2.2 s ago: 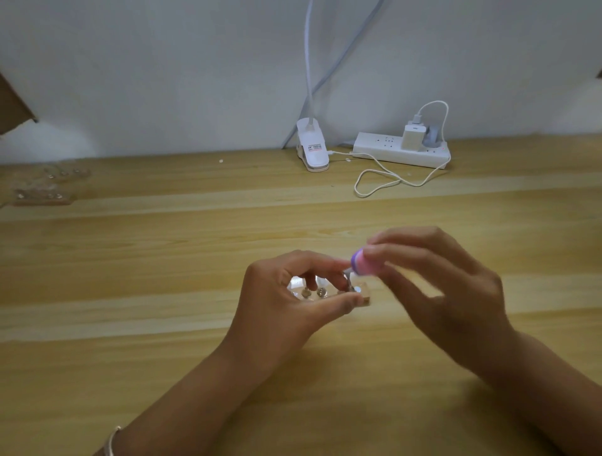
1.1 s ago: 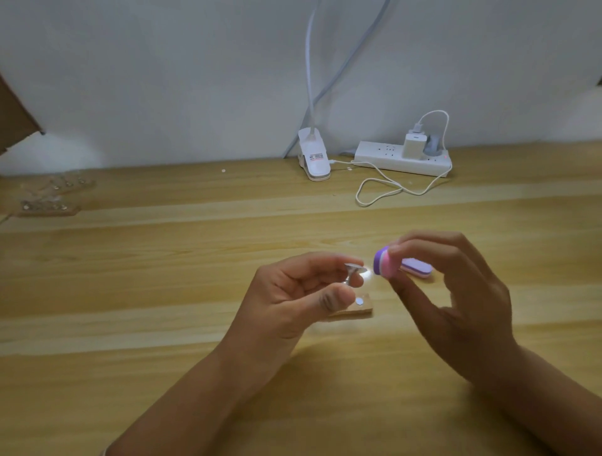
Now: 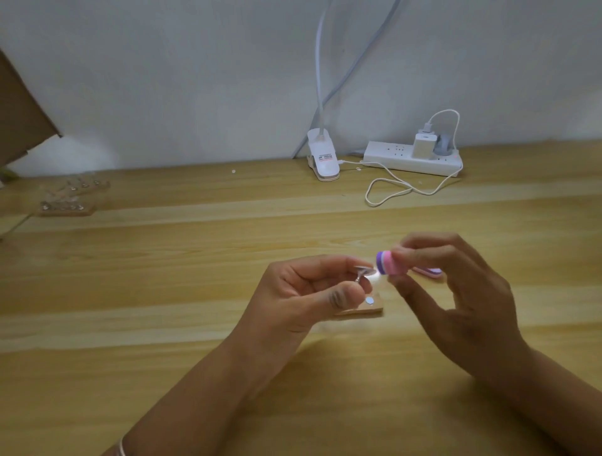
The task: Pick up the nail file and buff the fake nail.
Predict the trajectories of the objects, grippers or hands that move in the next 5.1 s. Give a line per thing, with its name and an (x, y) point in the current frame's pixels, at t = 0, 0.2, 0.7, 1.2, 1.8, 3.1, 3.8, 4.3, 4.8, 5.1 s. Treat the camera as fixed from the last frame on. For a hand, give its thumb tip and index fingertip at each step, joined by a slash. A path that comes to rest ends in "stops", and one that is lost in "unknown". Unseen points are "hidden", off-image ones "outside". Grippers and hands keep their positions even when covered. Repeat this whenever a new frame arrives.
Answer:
pink and purple nail buffer: (390, 262) (369, 286) (381, 270) (395, 259) (394, 265) (388, 265) (367, 291) (386, 273) (400, 259) (409, 277)
frosted fake nail on metal peg: (363, 272) (362, 275) (359, 281) (367, 269) (365, 270) (350, 267) (358, 274) (364, 279) (351, 270) (357, 281)
left hand: (369, 293)/(373, 268) (380, 309)/(376, 273) (377, 306)/(366, 272) (366, 285)/(375, 268) (361, 276)/(375, 265) (351, 272)/(364, 264) (361, 284)/(374, 283) (360, 283)/(371, 283) (350, 270)/(353, 261) (353, 280)/(356, 280)
right hand: (396, 272)/(396, 256) (385, 283)/(370, 273) (388, 271)/(377, 260) (398, 262)/(402, 255) (396, 266)/(396, 258) (392, 267)/(393, 253) (381, 282)/(375, 271) (396, 271)/(385, 259) (403, 267)/(399, 255) (369, 288)/(368, 260)

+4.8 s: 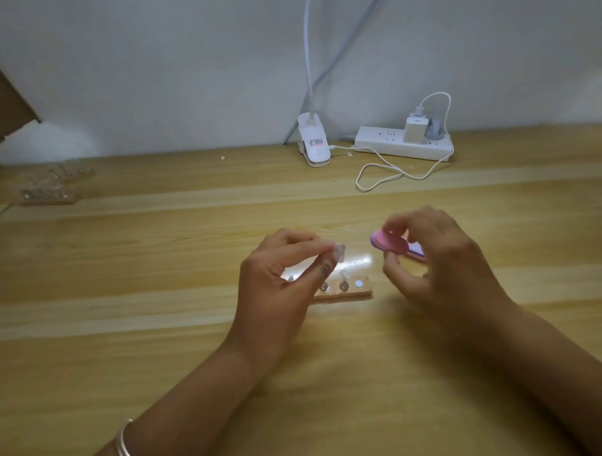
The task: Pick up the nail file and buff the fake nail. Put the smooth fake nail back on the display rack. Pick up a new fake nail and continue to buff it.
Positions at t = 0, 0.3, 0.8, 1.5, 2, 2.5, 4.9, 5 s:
pink and purple nail buffer: (388, 242) (398, 260) (398, 260) (398, 260) hidden hidden hidden (341, 210)
frosted fake nail on metal peg: (339, 252) (346, 263) (365, 265) (379, 265) hidden hidden hidden hidden
nail display rack with frosted tips: (331, 290) (331, 290) (334, 286) (346, 269) outside outside hidden hidden
nail display rack with clear tips: (47, 196) (47, 196) (47, 196) hidden hidden hidden hidden (275, 238)
left hand: (337, 252)/(341, 243) (341, 263)/(344, 263) (353, 281)/(349, 256) (362, 287)/(355, 226) (524, 223)/(523, 199) (586, 196)/(572, 179) unknown
right hand: (392, 250)/(387, 238) (357, 270)/(357, 243) (364, 277)/(368, 264) (382, 276)/(389, 268) outside outside unknown

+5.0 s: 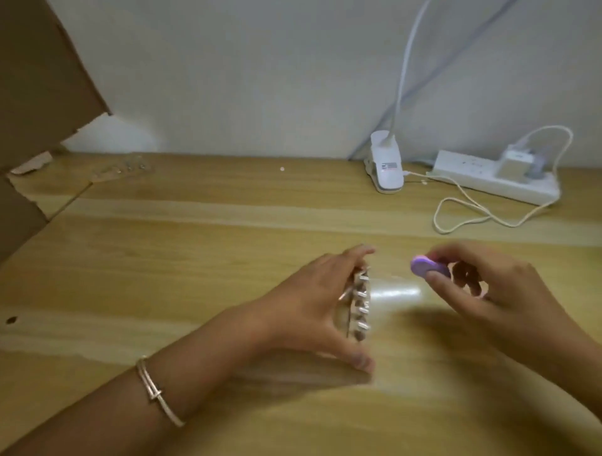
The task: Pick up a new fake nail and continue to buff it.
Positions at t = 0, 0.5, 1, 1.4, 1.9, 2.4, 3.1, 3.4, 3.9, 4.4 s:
pink and purple nail buffer: (429, 267) (516, 325) (504, 342) (513, 330) (529, 326) (497, 352) (484, 364) (483, 363) (499, 381) (499, 379)
nail display rack with clear tips: (359, 306) (402, 309) (447, 309) (424, 322) stops
small clear fake nail on metal peg: hidden (434, 290) hidden hidden hidden (445, 380) (447, 389) (447, 388) (446, 388) (441, 386)
clear fake nail on metal peg: hidden (420, 291) (425, 298) (430, 304) (435, 311) stops
left hand: (370, 372)/(376, 248) (356, 327)/(393, 273) (465, 301)/(448, 295) (480, 317)/(459, 319) (487, 384)/(486, 386) (452, 406)/(456, 385) (451, 392)/(448, 385) (449, 390)/(440, 386) (449, 389)/(444, 389) (443, 389)/(443, 388)
right hand: (422, 278)/(423, 273) (503, 330)/(506, 326) (495, 356)/(500, 348) (508, 344)/(510, 334) (522, 336)/(521, 323) (493, 360)/(493, 353) (486, 375)/(472, 357) (487, 374)/(473, 357) (456, 382)/(461, 380) (449, 380)/(459, 389)

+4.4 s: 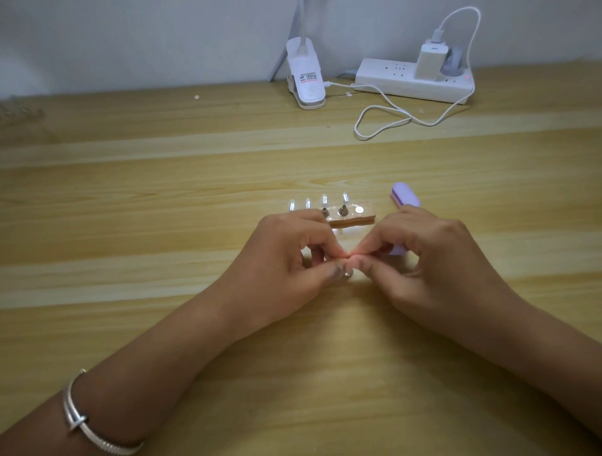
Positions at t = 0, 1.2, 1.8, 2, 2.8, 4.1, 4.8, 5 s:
pink and purple nail buffer: (397, 250) (354, 247) (363, 241) (357, 249) (339, 266) (357, 251) (371, 244) (376, 234)
left hand: (348, 269)/(346, 267) (356, 253)/(354, 249) (356, 253)/(355, 250) (353, 254)/(355, 253) (351, 253)/(354, 248) (363, 252)/(366, 237) (362, 260)/(365, 254) (365, 257)/(365, 254)
right hand: (357, 263)/(362, 266) (369, 245)/(354, 233) (379, 235)/(362, 236) (377, 239)/(359, 241) (366, 248)/(345, 254) (377, 243)/(359, 237) (388, 236)/(370, 236) (391, 232)/(376, 230)

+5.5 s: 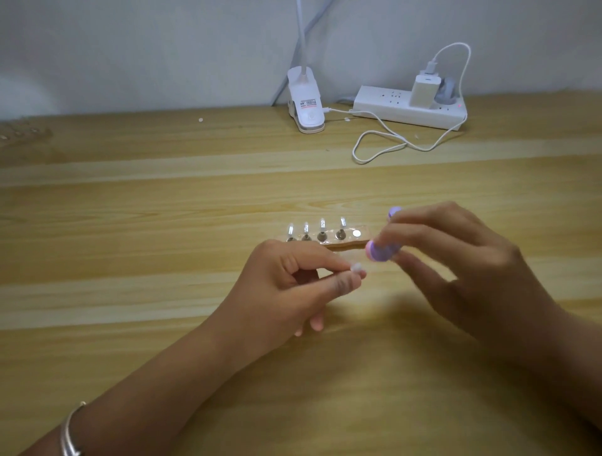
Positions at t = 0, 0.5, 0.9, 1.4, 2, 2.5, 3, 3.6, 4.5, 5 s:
pink and purple nail buffer: (381, 250) (354, 281) (417, 226) (414, 261) (404, 198) (391, 210) (383, 228) (422, 263) (365, 254) (363, 256)
small clear fake nail on metal peg: (357, 269) (349, 264) (343, 260) (350, 265) (365, 216) (355, 233) stops
clear fake nail on metal peg: (341, 228) (341, 228) (341, 228) (341, 228) (341, 228) (341, 228) (344, 235) (358, 250) hidden hidden
left hand: (357, 277)/(361, 275) (346, 270)/(364, 292) (339, 256)/(346, 270) (348, 275)/(348, 267) (311, 240)/(300, 213) (301, 245)/(298, 237) (302, 245)/(300, 238) (355, 253)/(367, 244) (348, 261)/(362, 265) (345, 262)/(360, 265)
right hand: (396, 243)/(380, 244) (374, 270)/(360, 261) (409, 236)/(417, 217) (392, 269)/(381, 255) (365, 214)/(368, 213) (355, 232)/(355, 226) (344, 249)/(345, 236) (353, 273)/(347, 248) (382, 258)/(366, 237) (383, 254)/(363, 238)

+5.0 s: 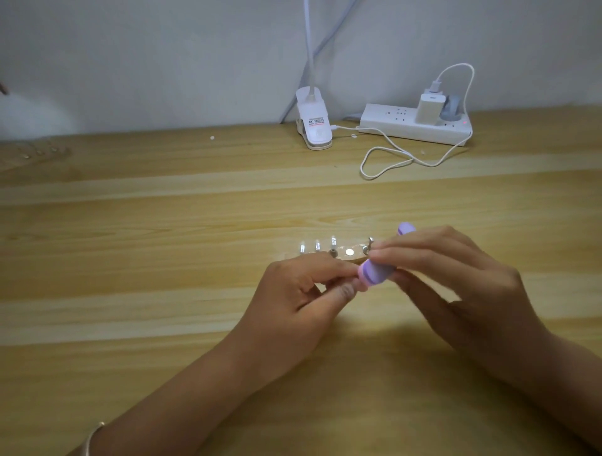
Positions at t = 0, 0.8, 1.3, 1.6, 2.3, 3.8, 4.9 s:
left hand: (358, 279)/(372, 282) (358, 282)/(373, 288) (350, 279)/(371, 286) (352, 278)/(365, 288) (350, 280)/(367, 285) (359, 287)/(370, 287) (369, 288)/(379, 286)
right hand: (395, 271)/(375, 255) (395, 271)/(375, 256) (391, 275)/(373, 263) (388, 279)/(372, 271) (379, 281)/(371, 264) (386, 274)/(371, 267) (389, 267)/(374, 265)

